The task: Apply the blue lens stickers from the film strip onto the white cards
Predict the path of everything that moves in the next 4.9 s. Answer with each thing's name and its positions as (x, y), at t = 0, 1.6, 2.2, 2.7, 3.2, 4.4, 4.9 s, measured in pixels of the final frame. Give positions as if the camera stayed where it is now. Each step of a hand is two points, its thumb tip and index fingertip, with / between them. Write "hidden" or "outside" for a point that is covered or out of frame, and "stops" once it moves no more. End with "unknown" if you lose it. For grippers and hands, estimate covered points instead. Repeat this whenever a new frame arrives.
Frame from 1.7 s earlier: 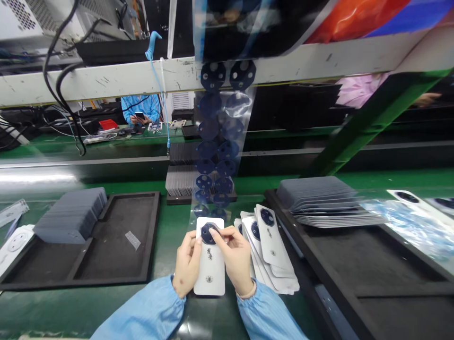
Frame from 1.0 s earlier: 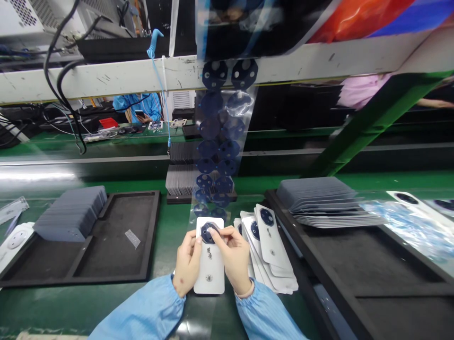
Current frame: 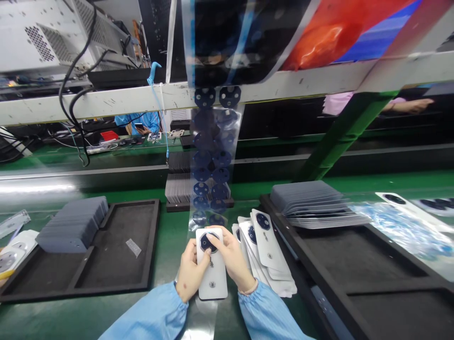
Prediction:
white card with blue lens sticker: (211, 263) (264, 245) hidden hidden hidden hidden hidden
stack of white cards with grey backs: (270, 246) (261, 253) (260, 240) (250, 236) (253, 251) outside outside
left hand: (210, 247)/(206, 247) (234, 245)/(240, 251) unknown
right hand: (209, 233)/(207, 229) (243, 242)/(257, 222) (259, 237)/(261, 221) (261, 230)/(261, 217) (249, 266)/(250, 239) outside outside

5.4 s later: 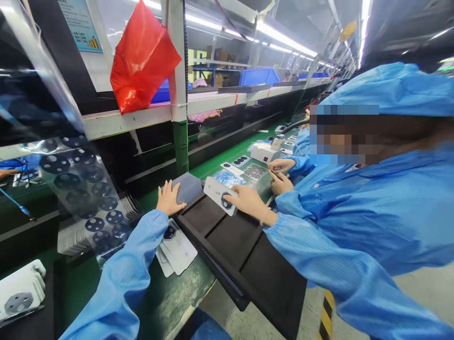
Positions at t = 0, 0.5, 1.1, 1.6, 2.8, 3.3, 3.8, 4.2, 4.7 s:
stack of white cards with grey backs: (221, 195) (208, 196) (202, 195) (190, 198) (192, 201) (202, 196) (204, 213) (193, 212) (193, 214)
left hand: (185, 203)/(178, 184) (183, 204)/(170, 182) (184, 205)/(170, 185) (182, 215)/(173, 188) (185, 209)/(172, 189) (185, 212)/(170, 189) (190, 210)/(167, 188) (186, 207)/(170, 190) (185, 210)/(169, 192)
right hand: (228, 196)/(232, 199) (211, 194)/(215, 196) (201, 192)/(207, 190) (185, 193)/(191, 186) (190, 201)/(192, 185) (206, 196)/(203, 199) (201, 215)/(201, 222) (188, 217)/(186, 202) (202, 207)/(179, 196)

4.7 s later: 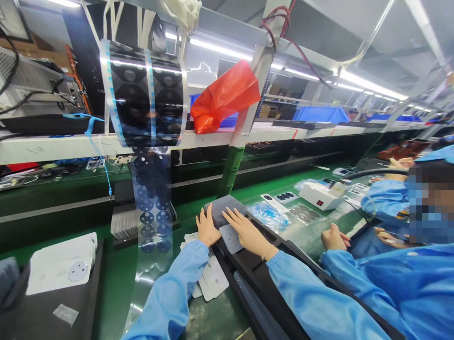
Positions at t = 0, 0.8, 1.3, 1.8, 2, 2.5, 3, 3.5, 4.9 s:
stack of white cards with grey backs: (233, 236) (238, 236) (235, 238) (238, 235) (242, 232) (238, 223) (237, 224) stops
stack of white cards with grey backs: (209, 273) (209, 273) (209, 273) (209, 273) (209, 273) (209, 273) (209, 273) (209, 273) (192, 260)
left hand: (223, 228)/(211, 205) (223, 229)/(208, 205) (224, 228)/(208, 204) (229, 243)/(224, 243) (230, 238)/(229, 239) (226, 233)/(224, 234) (224, 234)/(224, 234) (224, 239)/(222, 236) (177, 242)/(180, 241)
right hand: (244, 231)/(223, 213) (235, 204)/(237, 200) (219, 212)/(216, 200) (247, 243)/(247, 219) (248, 234)/(251, 214) (246, 221)/(250, 207) (244, 225)/(246, 207) (239, 233)/(240, 211) (186, 263)/(200, 238)

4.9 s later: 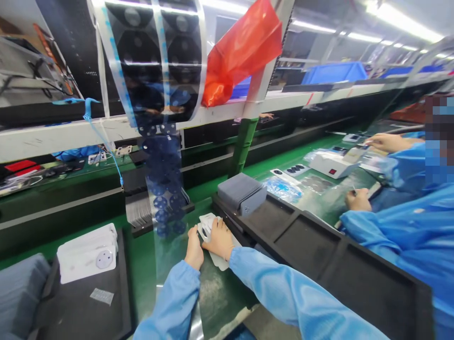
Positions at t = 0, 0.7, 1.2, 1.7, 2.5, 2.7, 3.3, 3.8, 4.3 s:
stack of white cards with grey backs: (214, 239) (216, 229) (215, 227) (222, 231) (210, 246) (211, 248) (219, 250) (220, 244) (292, 208)
left hand: (195, 225)/(197, 223) (194, 222)/(201, 224) (198, 221)/(213, 223) (199, 219)/(194, 215) (208, 253)/(207, 225) (209, 253)/(209, 226) (209, 254)/(210, 233) (210, 250)/(205, 236) (277, 218)/(261, 205)
right hand: (206, 243)/(217, 218) (215, 229)/(207, 207) (211, 228)/(207, 226) (219, 222)/(209, 216) (217, 252)/(214, 229) (217, 253)/(215, 232) (223, 256)/(245, 241) (232, 252)/(237, 251) (300, 210)/(302, 200)

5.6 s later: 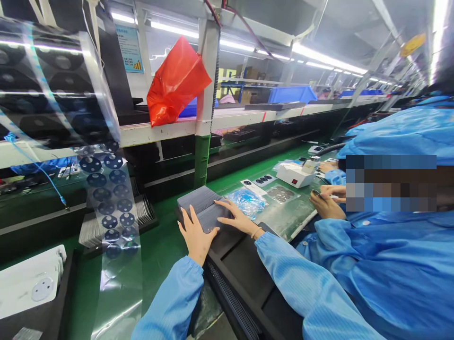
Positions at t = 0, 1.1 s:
left hand: (215, 226)/(190, 206) (216, 229)/(186, 215)
right hand: (219, 219)/(216, 201) (215, 231)/(217, 201)

